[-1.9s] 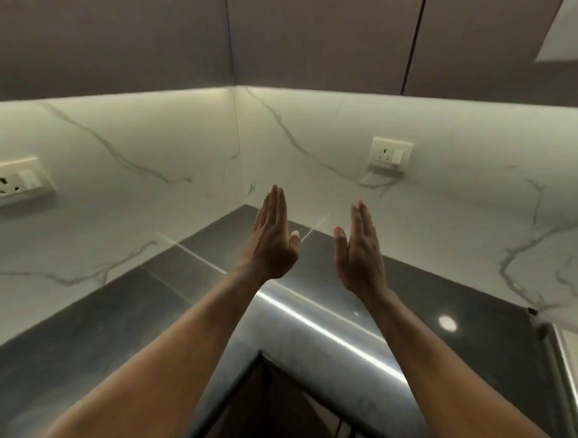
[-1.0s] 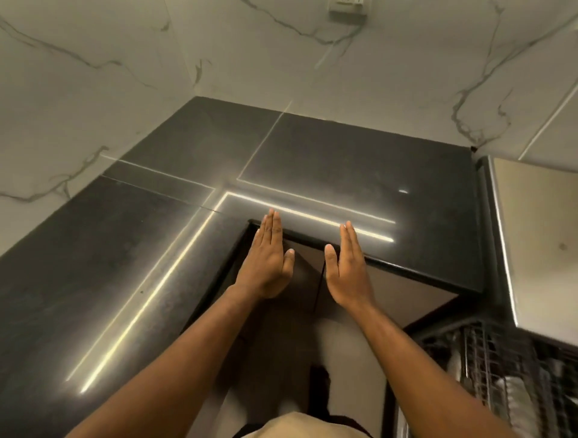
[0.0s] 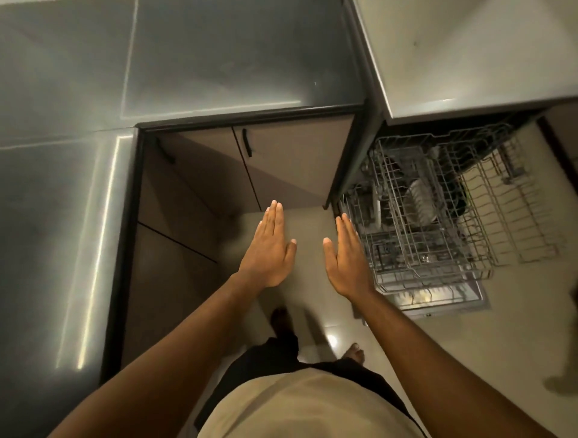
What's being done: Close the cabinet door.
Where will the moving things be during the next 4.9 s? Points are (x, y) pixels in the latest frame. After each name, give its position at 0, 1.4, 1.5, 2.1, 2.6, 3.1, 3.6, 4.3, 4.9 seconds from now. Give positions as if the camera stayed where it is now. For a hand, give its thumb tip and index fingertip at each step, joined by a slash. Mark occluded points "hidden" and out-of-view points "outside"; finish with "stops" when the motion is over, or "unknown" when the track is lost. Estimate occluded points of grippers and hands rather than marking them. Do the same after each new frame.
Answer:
grey wire upper dishwasher rack: (461, 206) (461, 206) (461, 206) (461, 206) (461, 206) (461, 206) (461, 206) (466, 220) (464, 209)
left hand: (294, 237)/(278, 204) (472, 302)/(461, 266) (477, 298)/(465, 263) (491, 285)/(471, 255) (541, 305)/(502, 277) (529, 304)/(500, 278) (495, 299)/(476, 274) (481, 301)/(469, 274) (473, 280)/(463, 256)
right hand: (327, 239)/(339, 217) (507, 304)/(513, 284) (514, 299)/(517, 280) (522, 286)/(520, 267) (546, 291)/(540, 269) (548, 291)/(545, 270) (522, 296)/(523, 270) (512, 300)/(513, 270) (506, 284)/(505, 254)

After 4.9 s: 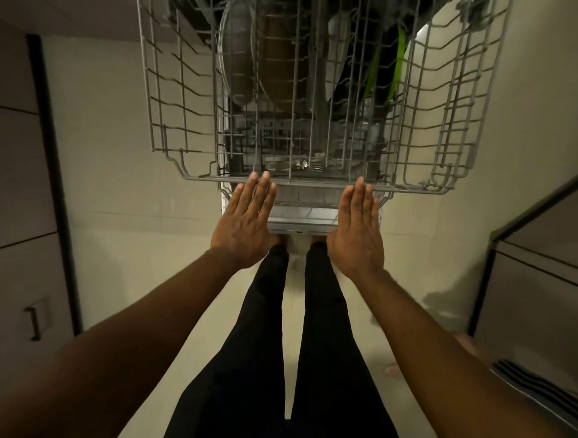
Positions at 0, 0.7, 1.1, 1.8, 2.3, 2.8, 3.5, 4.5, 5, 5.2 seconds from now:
grey wire upper dishwasher rack: (316, 81) (325, 17) (328, 1) outside outside outside outside stops
left hand: (269, 220)/(264, 178) (264, 175)/(271, 128) (266, 165)/(274, 113) (279, 94)/(284, 22) outside outside outside (197, 208)/(92, 77) (70, 357)/outside outside
right hand: (339, 228)/(354, 185) (352, 182)/(366, 133) (359, 164)/(367, 119) (381, 82)/(384, 14) outside outside outside (338, 168)/(441, 11) (201, 283)/(201, 142) (80, 337)/outside

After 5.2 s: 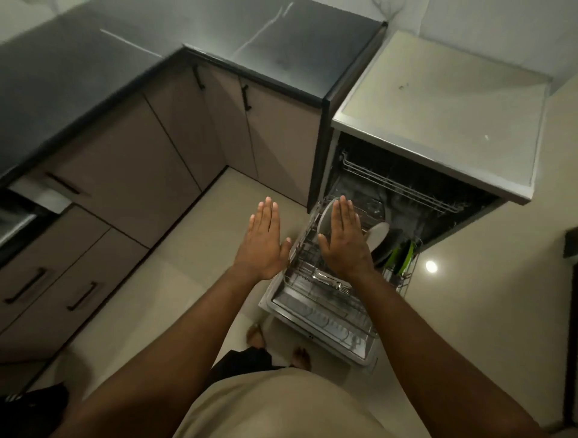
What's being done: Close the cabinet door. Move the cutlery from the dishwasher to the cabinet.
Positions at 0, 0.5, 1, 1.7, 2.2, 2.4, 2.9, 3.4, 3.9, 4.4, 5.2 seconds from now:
left hand: (288, 236)/(272, 202) (187, 213)/(160, 183) (111, 185)/(77, 157) (42, 111)/(5, 88) outside outside outside outside outside outside unknown
right hand: (320, 234)/(339, 201) (220, 204)/(228, 166) (140, 172)/(142, 132) (76, 106)/(73, 68) (8, 41)/outside outside outside outside outside outside unknown

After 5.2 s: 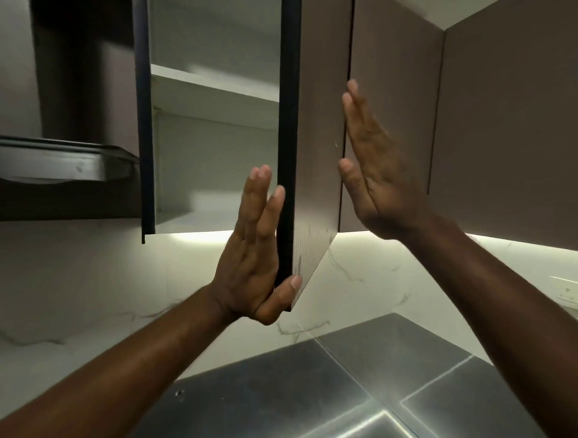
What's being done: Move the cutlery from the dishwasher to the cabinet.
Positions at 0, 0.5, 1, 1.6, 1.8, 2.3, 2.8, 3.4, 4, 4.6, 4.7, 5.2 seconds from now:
brown cabinet door with white inner face: (314, 144) (386, 146) (465, 146) (485, 148) (478, 152) (474, 170) (462, 187) (462, 187) hidden hidden hidden hidden
left hand: (307, 259)/(285, 176) (397, 265)/(372, 185) (520, 266)/(481, 200) (531, 243)/(522, 197) (533, 254)/(534, 216) (537, 278)/(527, 235) (539, 321)/(522, 272) outside outside unknown
right hand: (342, 155)/(352, 97) (396, 144)/(399, 76) (516, 159)/(530, 90) (572, 205)/outside outside (566, 268)/outside (560, 323)/outside outside outside unknown

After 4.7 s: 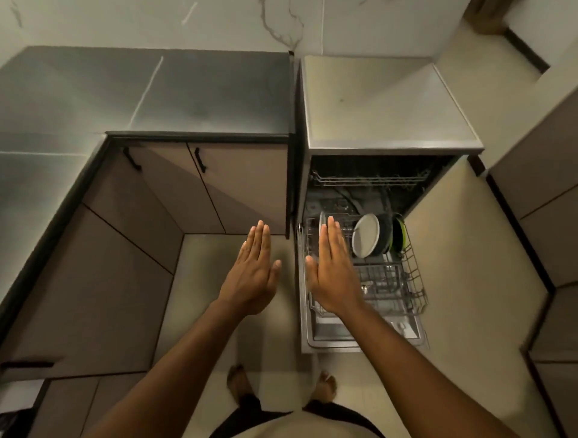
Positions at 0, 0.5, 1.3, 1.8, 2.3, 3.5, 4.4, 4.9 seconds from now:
bunch of steel cutlery: (368, 288) (368, 288) (368, 288) (368, 288) (368, 288) (352, 293) (350, 293) (353, 283)
left hand: (279, 261)/(264, 226) (341, 272)/(329, 239) (344, 263)/(336, 241) (348, 271)/(337, 259) (347, 283)/(340, 270) (343, 294)/(340, 285) (346, 296)/(340, 286) (347, 285)/(333, 270)
right hand: (310, 255)/(326, 223) (364, 270)/(379, 240) (382, 267)/(392, 247) (384, 274)/(388, 258) (371, 287)/(366, 275) (361, 294)/(358, 290) (358, 290)/(357, 289) (361, 284)/(360, 285)

